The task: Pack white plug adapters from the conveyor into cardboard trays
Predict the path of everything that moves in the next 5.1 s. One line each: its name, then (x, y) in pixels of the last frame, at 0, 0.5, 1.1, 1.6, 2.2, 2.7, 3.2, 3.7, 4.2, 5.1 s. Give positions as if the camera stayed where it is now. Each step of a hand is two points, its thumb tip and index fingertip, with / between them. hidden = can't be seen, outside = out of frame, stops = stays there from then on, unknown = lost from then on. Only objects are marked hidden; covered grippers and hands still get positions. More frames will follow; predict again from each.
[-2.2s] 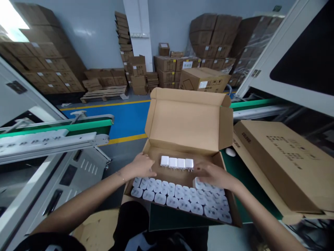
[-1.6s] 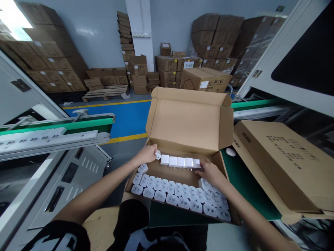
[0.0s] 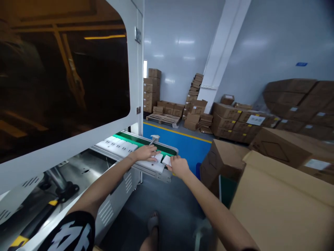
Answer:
left hand: (156, 159)/(159, 153) (152, 151)/(156, 139) (118, 191)/(124, 183) (97, 229)/(105, 219) (103, 250)/(114, 234) outside outside outside outside outside
right hand: (167, 165)/(172, 159) (163, 161)/(167, 159) (153, 158)/(155, 156) (150, 159)/(150, 147) (183, 170)/(184, 166) outside outside outside outside outside

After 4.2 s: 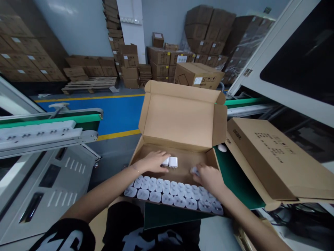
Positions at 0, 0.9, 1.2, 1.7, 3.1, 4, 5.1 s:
white plug adapter: (165, 162) (164, 160) (166, 161) (167, 165) (163, 149) stops
white plug adapter: (173, 162) (173, 162) (172, 162) (172, 165) (171, 150) stops
white plug adapter: (195, 171) (180, 160) (179, 161) (179, 165) (179, 151) stops
white plug adapter: hidden (188, 158) (187, 162) (186, 165) (187, 152) stops
white plug adapter: hidden hidden hidden hidden (152, 165) (156, 148) (156, 148)
white plug adapter: hidden hidden hidden hidden (197, 170) (195, 154) (195, 154)
white plug adapter: hidden hidden hidden hidden hidden (174, 190) (172, 170)
left hand: (169, 171)/(172, 156) (166, 168)/(170, 155) (170, 169)/(170, 158) (168, 172)/(170, 161) (151, 169)/(149, 162) (157, 190)/(161, 184) (147, 189)/(146, 186)
right hand: (194, 173)/(196, 172) (193, 163)/(194, 161) (187, 167)/(185, 158) (184, 169)/(181, 163) (197, 176)/(200, 170) (179, 182)/(177, 175) (185, 179)/(179, 179)

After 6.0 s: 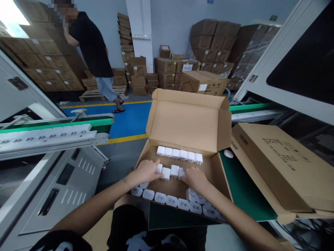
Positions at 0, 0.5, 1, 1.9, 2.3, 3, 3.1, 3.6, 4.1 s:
white plug adapter: (166, 173) (167, 163) (172, 166) (172, 166) (172, 166) (172, 166) (172, 166) (172, 166) (177, 166)
white plug adapter: (175, 171) (176, 162) (181, 166) (181, 166) (181, 166) (181, 166) (181, 166) (181, 166) (184, 166)
white plug adapter: (182, 172) (183, 164) (189, 168) stops
white plug adapter: (159, 169) (161, 161) (159, 161) (160, 161) (165, 162) (165, 162) (165, 162) (165, 162) hidden
left hand: (162, 176)/(158, 165) (163, 170)/(159, 158) (147, 183)/(149, 184) (151, 159)/(154, 157) (149, 179)/(153, 177) (138, 182)/(143, 185) (137, 184)/(141, 186) (149, 163)/(152, 157) (182, 173)/(180, 161)
right hand: (181, 178)/(184, 172) (181, 169)/(186, 163) (197, 174)/(193, 170) (197, 172)/(196, 167) (205, 198)/(196, 194) (212, 179)/(212, 179) (212, 177)/(212, 173) (207, 176)/(205, 168) (195, 174)/(200, 166)

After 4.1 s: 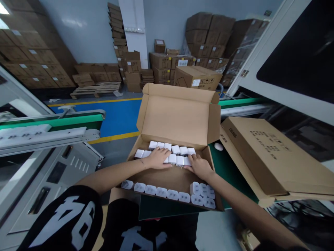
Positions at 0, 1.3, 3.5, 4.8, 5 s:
white plug adapter: (172, 159) (158, 159) hidden hidden hidden
white plug adapter: (180, 160) (168, 160) hidden hidden hidden
white plug adapter: hidden hidden hidden (188, 175) (171, 163)
left hand: (172, 166)/(171, 155) (169, 169)/(168, 156) (44, 211)/(56, 200) (148, 160)/(152, 151) (152, 164)/(154, 154)
right hand: (185, 166)/(190, 159) (185, 166)/(186, 158) (74, 121)/(80, 114) (189, 168)/(185, 165) (176, 167)/(174, 163)

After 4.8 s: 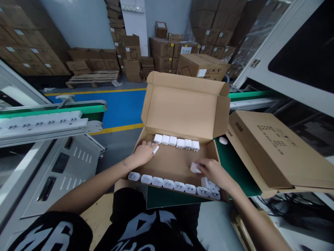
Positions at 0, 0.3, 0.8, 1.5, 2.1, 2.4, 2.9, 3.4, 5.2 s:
white plug adapter: (156, 149) (160, 153) stops
white plug adapter: (195, 168) (177, 156) (171, 156) (171, 153) stops
white plug adapter: hidden hidden hidden hidden hidden (194, 160) (187, 157) stops
white plug adapter: hidden hidden hidden hidden hidden hidden (190, 188) (198, 171) (194, 158)
left hand: (153, 153)/(157, 144) (157, 156)/(159, 147) (158, 160)/(161, 147) (148, 165)/(151, 157) (144, 168)/(148, 160) (145, 169)/(148, 162) (164, 170)/(162, 168) (185, 178)/(180, 183) (180, 189)/(178, 184)
right hand: (196, 161)/(191, 159) (181, 160)/(179, 156) (179, 162)/(179, 154) (184, 168)/(184, 160) unknown

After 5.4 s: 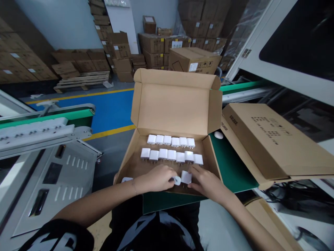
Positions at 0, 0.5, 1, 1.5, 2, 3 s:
white plug adapter: (177, 181) (179, 173) (179, 173) (179, 175) (179, 173) hidden
white plug adapter: hidden (208, 187) (201, 180) (197, 179) stops
white plug adapter: hidden hidden (164, 169) (169, 174) (169, 171) (166, 176)
white plug adapter: hidden hidden hidden hidden (140, 184) (157, 173)
white plug adapter: hidden hidden hidden hidden (131, 182) (146, 178)
left hand: (174, 177)/(175, 177) (162, 183)/(163, 176) (162, 169)/(162, 170) (165, 176)/(167, 174) (131, 179)/(128, 183) (145, 186)/(150, 173)
right hand: (193, 183)/(192, 179) (212, 183)/(213, 190) (202, 185)/(200, 177) (197, 185)/(197, 177) (137, 192)/(144, 185) (164, 180)/(159, 171)

